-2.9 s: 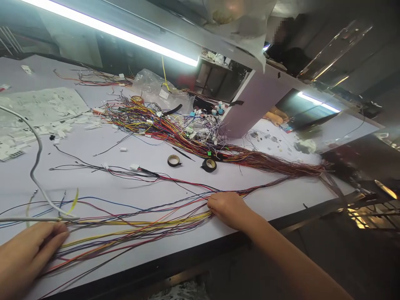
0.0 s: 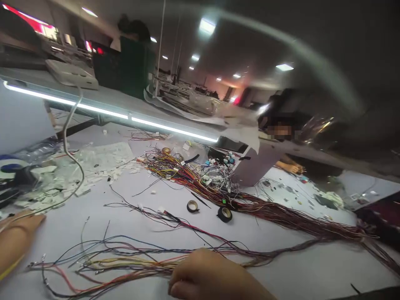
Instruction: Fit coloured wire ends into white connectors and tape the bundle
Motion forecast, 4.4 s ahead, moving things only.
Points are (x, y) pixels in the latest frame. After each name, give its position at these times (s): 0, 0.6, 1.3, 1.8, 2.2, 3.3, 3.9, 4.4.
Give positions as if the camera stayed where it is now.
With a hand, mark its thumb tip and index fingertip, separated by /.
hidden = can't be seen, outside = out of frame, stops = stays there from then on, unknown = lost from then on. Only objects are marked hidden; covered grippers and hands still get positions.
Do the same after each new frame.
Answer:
bundle of long coloured wires: (159, 262) (178, 266) stops
small black connector: hidden hidden (156, 250) (155, 258) (155, 254) (155, 261) (147, 258) (146, 204)
right hand: (175, 292)/(168, 298) (145, 231)/(137, 231) (171, 245)/(169, 249) (164, 256)/(164, 264) (163, 260)/(163, 269) (157, 261)/(158, 271) (151, 264)/(151, 273) (174, 201)/(174, 198)

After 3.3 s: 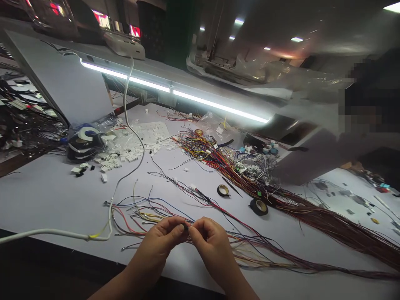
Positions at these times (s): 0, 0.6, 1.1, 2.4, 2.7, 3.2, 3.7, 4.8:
bundle of long coloured wires: (209, 240) (209, 240) (209, 240) (209, 240) (197, 239) (196, 240) (197, 243) (199, 240)
small black connector: (186, 226) (180, 222) (179, 177) stops
small white connector: hidden hidden hidden (169, 260) (153, 274) (155, 255) (156, 240) hidden
left hand: (185, 227)/(187, 225) (176, 219)/(177, 217) (169, 224)/(174, 212) (169, 259)/(171, 259) (157, 264)/(162, 268) (167, 264)/(178, 262) (159, 244)/(162, 231) (146, 227)/(143, 231)
right hand: (190, 227)/(191, 236) (185, 228)/(185, 235) (206, 180)/(206, 177) (184, 262)/(181, 258) (199, 257)/(190, 251) (198, 263)/(189, 255) (199, 261)/(190, 258) (249, 252)/(244, 250)

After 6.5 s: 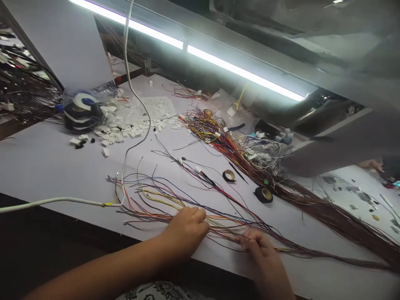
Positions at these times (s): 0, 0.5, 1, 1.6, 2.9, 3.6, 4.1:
bundle of long coloured wires: (211, 223) (204, 222) (206, 221) (201, 221) (207, 219) (204, 215) (204, 215)
left hand: (203, 230)/(202, 234) (189, 223)/(193, 225) (179, 221)/(181, 222) (152, 193)/(150, 198) (174, 222)/(177, 224) (172, 168)/(172, 163) (166, 166)/(167, 163)
right hand: (248, 238)/(247, 247) (233, 246)/(236, 258) (270, 202)/(263, 207) (246, 209)/(245, 214) (308, 231)/(300, 232) (180, 166)/(179, 159) (175, 169)/(170, 167)

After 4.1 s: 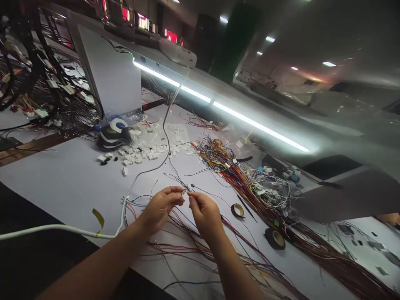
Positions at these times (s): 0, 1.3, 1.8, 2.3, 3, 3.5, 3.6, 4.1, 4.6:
small white connector: (185, 195) (190, 203) (192, 206) (192, 206) (191, 203) (193, 209) (195, 213) (192, 209) (194, 208)
left hand: (183, 194)/(183, 191) (189, 200)/(192, 201) (192, 206)/(192, 202) (191, 204)/(192, 202) (189, 201)/(191, 198) (192, 208)/(195, 209) (193, 212)/(196, 213) (192, 209)/(194, 209) (194, 207)/(193, 207)
right hand: (191, 198)/(186, 195) (197, 210)/(195, 212) (196, 209)/(194, 213) (196, 208)/(192, 209) (200, 208)/(198, 210) (198, 215)/(199, 225) (198, 214)/(198, 224) (197, 210)/(195, 214) (198, 211)/(197, 214)

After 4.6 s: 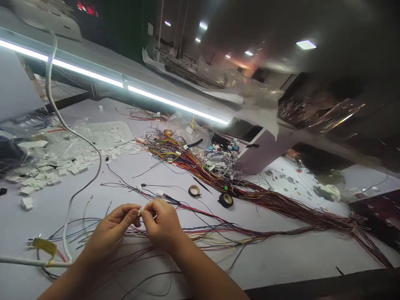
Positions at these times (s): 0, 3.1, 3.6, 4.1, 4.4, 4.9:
small white connector: (141, 212) hidden hidden hidden (140, 237) (136, 238)
right hand: (145, 213)/(144, 217) (175, 232)/(158, 214) (212, 167)/(208, 165) (160, 218)/(161, 221) (145, 237)/(146, 237) (149, 231)/(148, 236)

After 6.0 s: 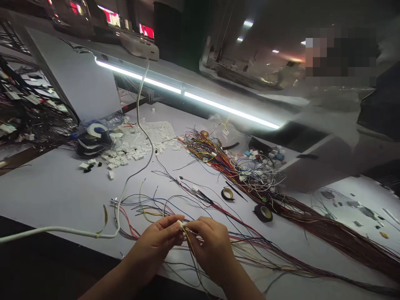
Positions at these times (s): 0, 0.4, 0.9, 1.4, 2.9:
left hand: (181, 225)/(183, 218) (179, 221)/(182, 216) (183, 228)/(187, 230) (178, 220)/(178, 214) unknown
right hand: (189, 230)/(187, 233) (190, 226)/(185, 228) (186, 229)/(184, 227) (195, 232)/(191, 235) (179, 233)/(181, 236)

